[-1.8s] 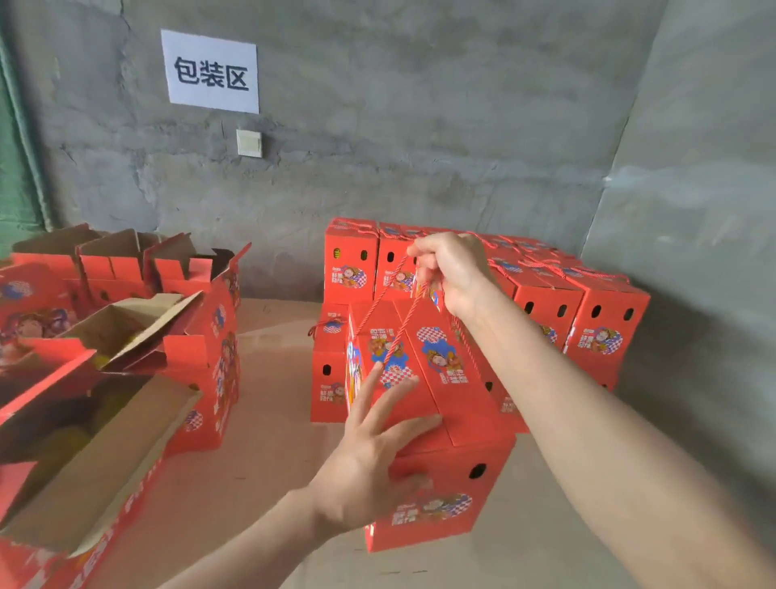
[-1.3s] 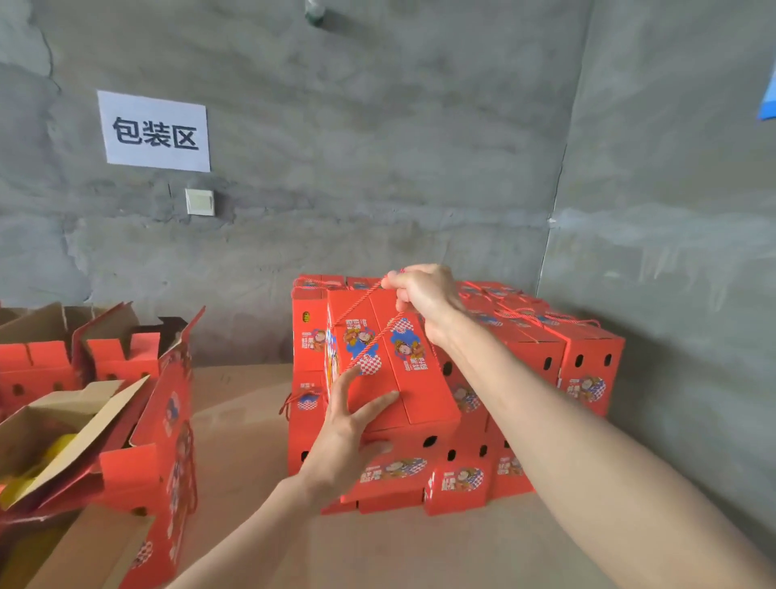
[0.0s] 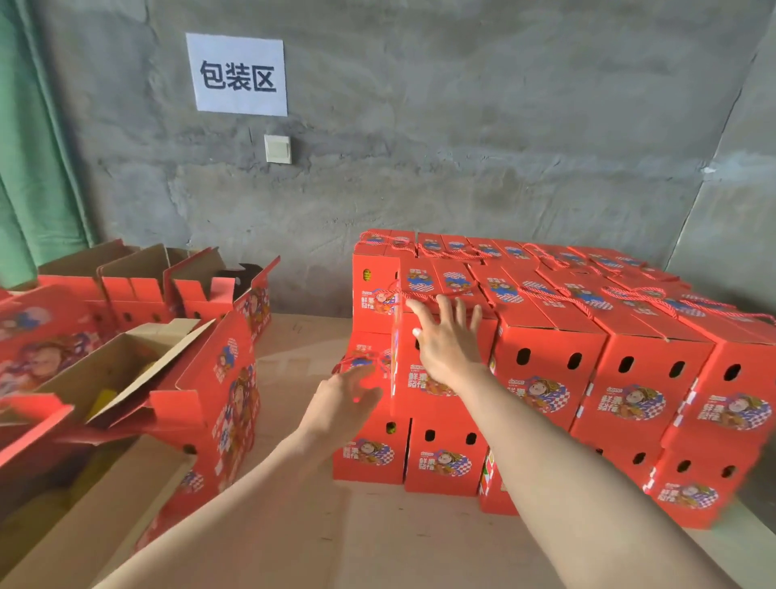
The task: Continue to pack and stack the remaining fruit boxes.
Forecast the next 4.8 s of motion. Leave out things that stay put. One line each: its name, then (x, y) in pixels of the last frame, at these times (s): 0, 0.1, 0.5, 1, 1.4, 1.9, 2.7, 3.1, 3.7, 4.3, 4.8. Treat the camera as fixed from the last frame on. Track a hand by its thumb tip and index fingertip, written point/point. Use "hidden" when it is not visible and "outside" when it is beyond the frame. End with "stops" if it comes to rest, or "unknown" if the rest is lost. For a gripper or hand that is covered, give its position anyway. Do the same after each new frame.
red fruit gift box: (79, 516) (79, 516) (79, 516) outside outside outside outside outside outside outside outside
left hand: (375, 386)/(381, 366) (326, 421)/(337, 429) outside outside outside outside outside outside outside outside outside/(180, 575)
right hand: (424, 327)/(415, 293) (409, 348)/(392, 297) (127, 525)/(64, 500) (54, 576)/(62, 568) outside outside outside outside outside/(415, 562) outside outside

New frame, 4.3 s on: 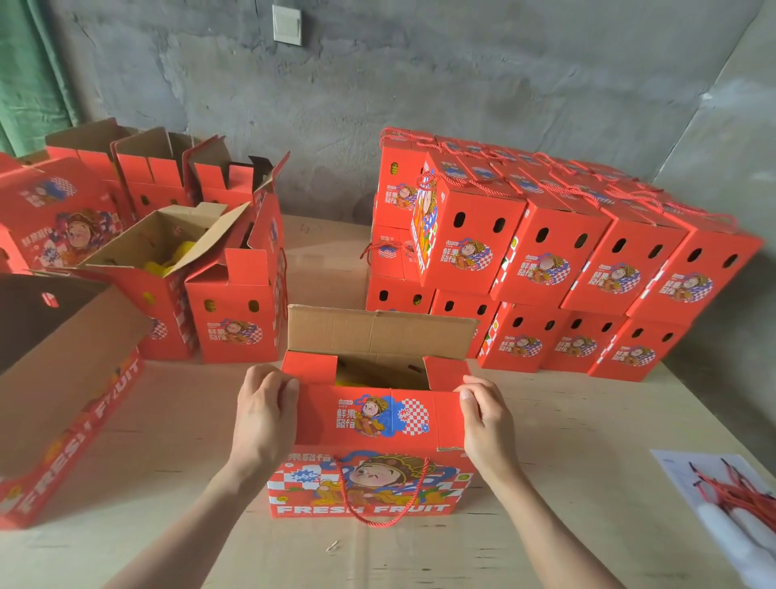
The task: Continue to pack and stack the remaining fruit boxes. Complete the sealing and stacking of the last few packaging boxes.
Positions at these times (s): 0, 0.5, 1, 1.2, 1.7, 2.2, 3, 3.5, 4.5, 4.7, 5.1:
red fruit gift box: (373, 431) (374, 431) (375, 431) (375, 431) (372, 433) (373, 435) (373, 435) (375, 430) (388, 428) (383, 422) (386, 404)
left hand: (288, 381)/(291, 392) (293, 382)/(294, 368) (285, 386)/(275, 358) (289, 385)/(258, 322) (312, 379)/(314, 378) (334, 370)/(278, 309) (336, 384)/(337, 339) (381, 396)/(356, 341) (366, 419)/(331, 379) (358, 387)/(336, 362) (334, 342)/(313, 326)
right hand: (469, 392)/(459, 393) (460, 396)/(453, 399) (449, 388)/(480, 332) (448, 389)/(463, 345) (436, 375)/(471, 338) (450, 366)/(455, 368) (436, 388)/(421, 359) (436, 389)/(419, 360) (449, 391)/(426, 371) (450, 392)/(426, 370) (432, 430)/(426, 377)

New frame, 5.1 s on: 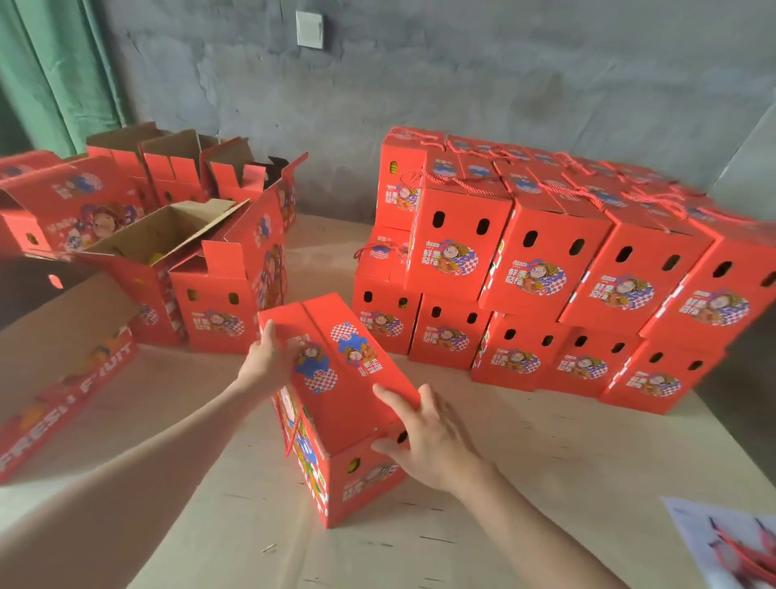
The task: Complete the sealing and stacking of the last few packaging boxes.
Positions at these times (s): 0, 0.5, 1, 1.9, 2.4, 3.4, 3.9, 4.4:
red fruit gift box: (339, 407) (310, 407) (308, 406) (287, 402) (273, 405) (322, 211) (364, 213) (382, 210)
left hand: (294, 339)/(278, 321) (234, 371)/(246, 402) (271, 318)/(282, 327) (261, 368)/(267, 333) (251, 389)/(243, 338) (333, 263)/(322, 175) unknown
right hand: (372, 439)/(378, 382) (379, 385)/(386, 398) (355, 337)/(351, 320) (284, 252)/(278, 254) (283, 292)/(278, 286) (320, 36)/(308, 30) (335, 211)/(345, 173) (357, 196)/(362, 165)

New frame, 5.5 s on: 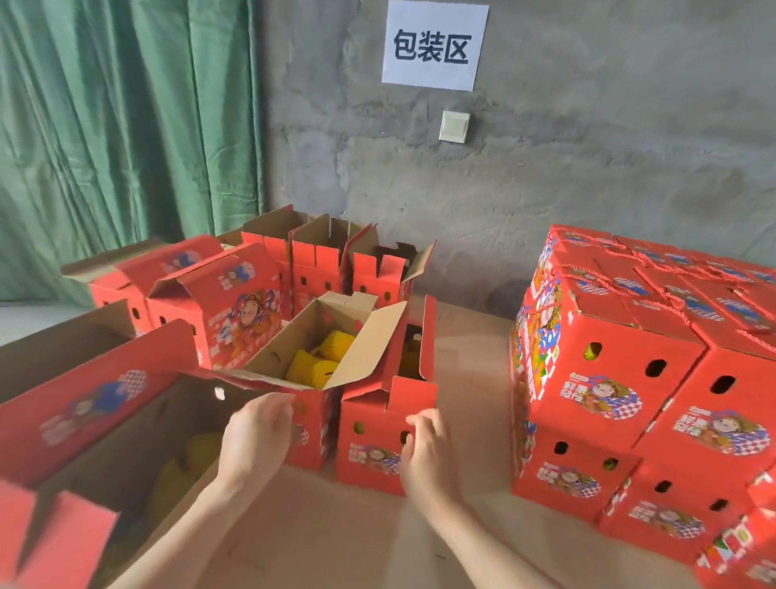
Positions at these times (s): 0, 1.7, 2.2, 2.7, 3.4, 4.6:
red fruit gift box: (388, 413) (484, 559) (495, 581) outside outside outside
left hand: (281, 408)/(292, 398) (401, 475)/(417, 490) unknown
right hand: (416, 441)/(407, 422) outside unknown

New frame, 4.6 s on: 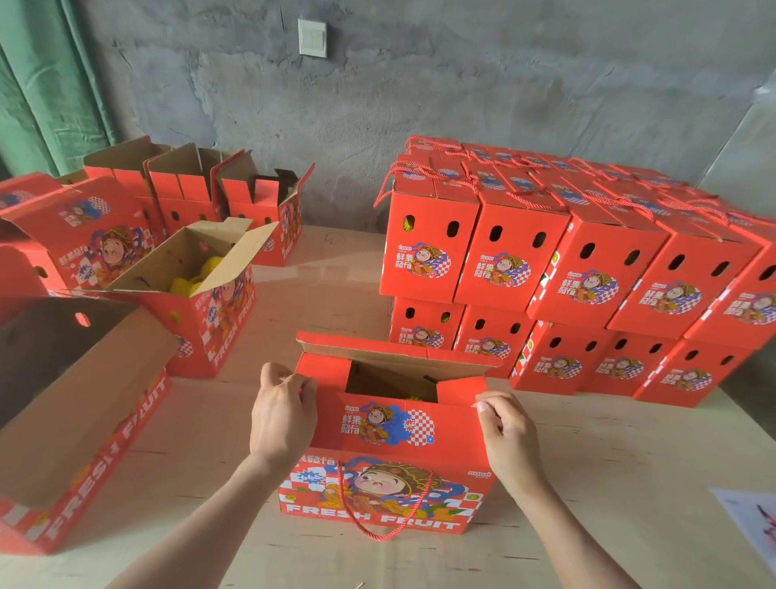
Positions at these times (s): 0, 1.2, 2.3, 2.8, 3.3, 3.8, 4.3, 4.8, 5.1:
red fruit gift box: (386, 440) (388, 444) (385, 447) (385, 445) (385, 442) (383, 432) (374, 448) (371, 449) (381, 466)
left hand: (303, 376)/(308, 392) (331, 395)/(312, 353) (343, 390)/(338, 346) (349, 381)/(357, 352) (425, 428)/(416, 386) (374, 390)/(396, 376) (352, 392)/(331, 355) (312, 405)/(327, 417) (358, 300)/(364, 330)
right hand: (487, 406)/(475, 407) (457, 416)/(466, 378) (460, 401)/(443, 377) (461, 402)/(439, 377) (459, 397)/(439, 373) (431, 444)/(424, 401) (433, 418)/(430, 417) (419, 374)/(413, 386) (371, 333)/(350, 341)

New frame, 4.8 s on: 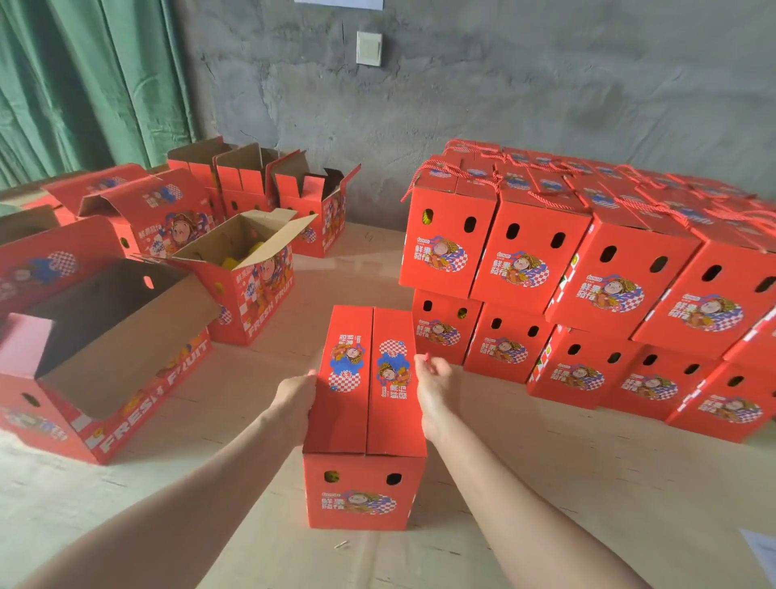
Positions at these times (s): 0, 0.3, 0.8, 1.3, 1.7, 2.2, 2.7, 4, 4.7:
red fruit gift box: (366, 419) (355, 426) (332, 417) (273, 382) (239, 296) (256, 290) (269, 283) (371, 217) (363, 209)
left hand: (319, 372)/(331, 385) (360, 276)/(364, 303) (328, 371)/(336, 357) (302, 339)/(304, 323) (284, 329)/(291, 305) (272, 364)/(277, 348) (275, 324)/(283, 329) (270, 254)/(274, 258) (268, 229)/(268, 233)
right hand: (419, 357)/(412, 367) (370, 308)/(350, 312) (358, 268)/(349, 274) (340, 239)/(326, 244) (332, 213)/(319, 219) (308, 372)/(298, 312) (305, 390)/(301, 325) (378, 256)/(384, 224) (262, 251)/(261, 264)

